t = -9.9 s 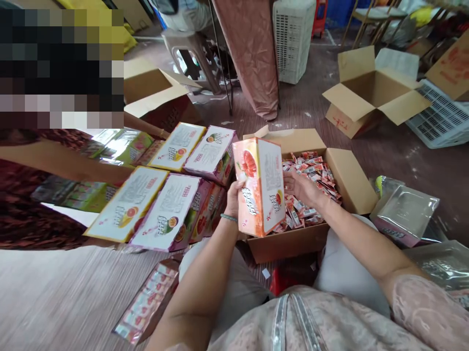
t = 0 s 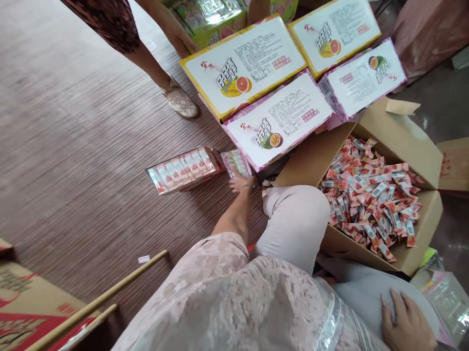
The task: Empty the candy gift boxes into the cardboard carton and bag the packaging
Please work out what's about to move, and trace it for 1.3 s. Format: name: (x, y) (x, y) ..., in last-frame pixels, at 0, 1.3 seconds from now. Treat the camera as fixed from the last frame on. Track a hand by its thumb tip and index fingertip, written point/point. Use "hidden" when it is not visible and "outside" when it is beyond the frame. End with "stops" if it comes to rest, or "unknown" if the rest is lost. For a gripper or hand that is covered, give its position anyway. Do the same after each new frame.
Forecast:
purple passion fruit candy box: (237, 165) (410, 200)
left hand: (256, 177)/(238, 171) (417, 216)/(416, 181)
right hand: (386, 299)/(390, 289) (413, 207)/(432, 188)

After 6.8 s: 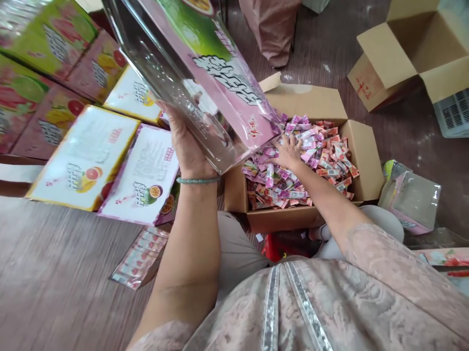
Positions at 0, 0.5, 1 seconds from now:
purple passion fruit candy box: hidden (227, 68) (318, 121)
bunch of purple candy packets: (282, 161) (283, 167) (308, 205)
right hand: (264, 161)/(272, 144) (265, 192)/(267, 172) (370, 181)/(349, 167)

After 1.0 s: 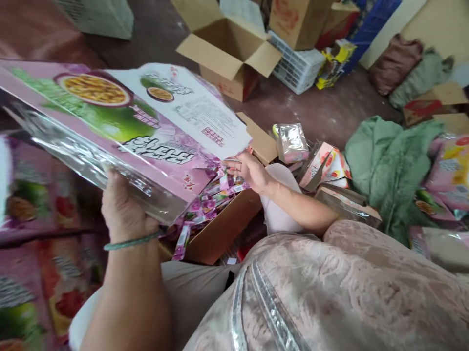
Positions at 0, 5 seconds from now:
left hand: (123, 168)/(131, 166) (156, 164)/(173, 159)
right hand: (229, 148)/(220, 148) (187, 141)/(196, 143)

